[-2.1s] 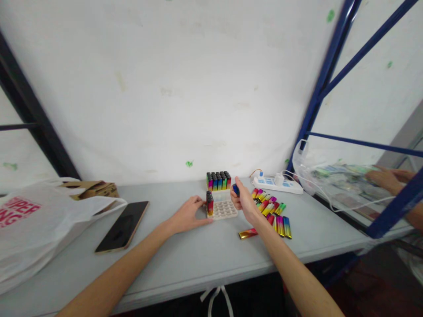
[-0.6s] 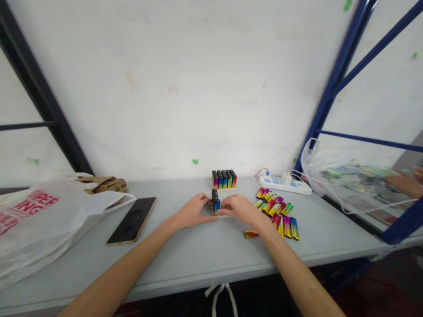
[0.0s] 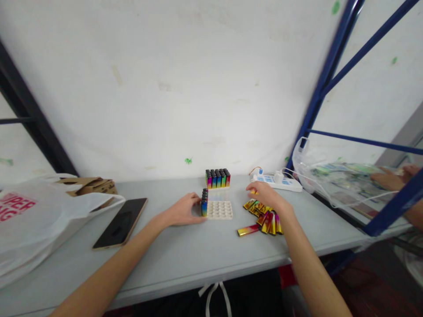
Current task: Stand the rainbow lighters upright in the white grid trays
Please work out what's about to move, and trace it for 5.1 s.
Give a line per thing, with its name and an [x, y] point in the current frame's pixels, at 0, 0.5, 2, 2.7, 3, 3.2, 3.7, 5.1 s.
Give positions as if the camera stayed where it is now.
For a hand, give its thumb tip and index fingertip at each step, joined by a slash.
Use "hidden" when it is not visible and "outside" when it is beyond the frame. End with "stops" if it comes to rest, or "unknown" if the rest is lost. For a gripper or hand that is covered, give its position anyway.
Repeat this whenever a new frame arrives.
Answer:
silver-topped rainbow lighter: hidden [249, 202] [230, 189] [218, 199] stops
red-topped rainbow lighter: hidden hidden [251, 190] [251, 190] [251, 190] [251, 190] [250, 192] [236, 188]
right hand: [249, 195]/[246, 193] [250, 205]/[245, 202] [225, 189]/[233, 198] [217, 193]/[222, 202] [217, 201]/[218, 202] [218, 203]/[217, 206] [246, 193]/[243, 189] [227, 185]/[234, 196]

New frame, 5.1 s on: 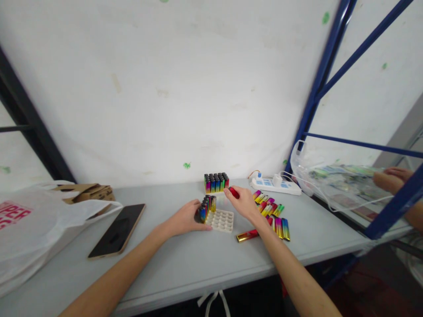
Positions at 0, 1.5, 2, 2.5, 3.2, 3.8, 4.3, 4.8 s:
red-topped rainbow lighter: [234, 193] [214, 205] [213, 206] [213, 206] [213, 206] [213, 206] [213, 206] hidden
magenta-topped rainbow lighter: [256, 195] [256, 195] [256, 195] [251, 199] [235, 196] [232, 196] [226, 202] [213, 208]
right hand: [225, 190]/[233, 200] [212, 208]/[213, 208] [230, 200]/[233, 203] [245, 205]/[243, 201] [231, 197]/[230, 196] [229, 189]/[235, 201] [222, 189]/[218, 199] [213, 207]/[217, 207]

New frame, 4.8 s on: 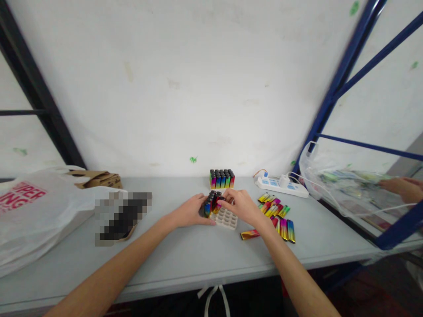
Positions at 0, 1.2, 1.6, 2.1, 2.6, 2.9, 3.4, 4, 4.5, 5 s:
silver-topped rainbow lighter: hidden [246, 200] [239, 200] [236, 187] [233, 191] [232, 191] [218, 210] [214, 207] stops
red-topped rainbow lighter: hidden hidden hidden hidden hidden hidden hidden hidden [267, 200] [254, 193]
right hand: [218, 202]/[221, 203] [242, 202]/[236, 197] [237, 202]/[235, 196] [230, 183]/[231, 195] [228, 190]/[237, 200] [225, 188]/[230, 198] [216, 207]/[224, 214] [213, 211]/[221, 214] [262, 202]/[266, 197] [250, 190]/[250, 191]

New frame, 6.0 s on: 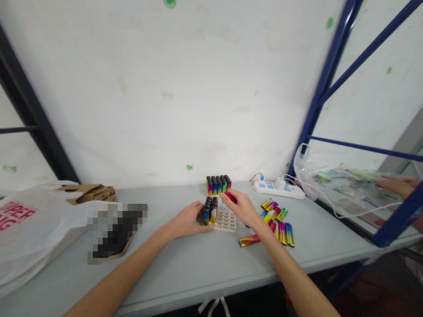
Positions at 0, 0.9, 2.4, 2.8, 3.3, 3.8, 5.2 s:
red-topped rainbow lighter: [231, 197] [214, 218] [211, 218] stops
green-topped rainbow lighter: [252, 217] [252, 217] [232, 192] [235, 196] [231, 196] [222, 207] [221, 208]
right hand: [222, 195]/[229, 204] [214, 218]/[216, 220] [226, 194]/[226, 197] [225, 193]/[232, 205] [223, 196]/[227, 203] [220, 203]/[226, 210] [257, 202]/[260, 194]

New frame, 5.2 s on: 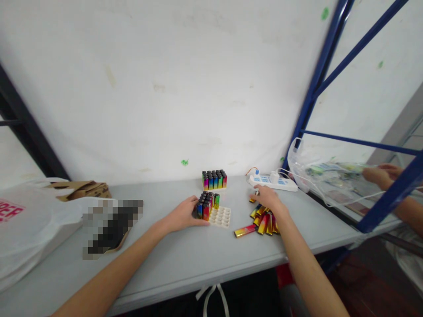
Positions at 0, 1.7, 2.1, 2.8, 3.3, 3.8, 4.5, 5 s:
silver-topped rainbow lighter: [254, 195] [231, 186] [229, 189] [216, 208] [216, 204] stops
magenta-topped rainbow lighter: hidden [259, 200] [259, 200] [259, 200] [259, 200] [252, 194] [244, 188] [230, 187]
right hand: [252, 195]/[255, 188] [224, 183]/[232, 197] [221, 186]/[228, 197] [215, 200]/[217, 201] [215, 199]/[216, 197] [226, 189]/[226, 190] [239, 187]/[239, 188] [220, 184]/[230, 195]

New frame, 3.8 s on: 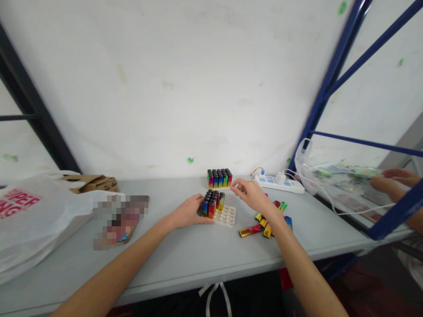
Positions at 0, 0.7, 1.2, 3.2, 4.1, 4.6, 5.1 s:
magenta-topped rainbow lighter: [259, 194] [250, 187] [237, 186] [219, 206] stops
silver-topped rainbow lighter: hidden hidden hidden hidden [264, 198] [243, 180] [235, 187]
right hand: [232, 188]/[232, 189] [245, 187]/[245, 187] [226, 183]/[236, 194] [229, 193]/[230, 193] [261, 202]/[261, 195] [239, 179]/[238, 184] [229, 187]/[239, 197]

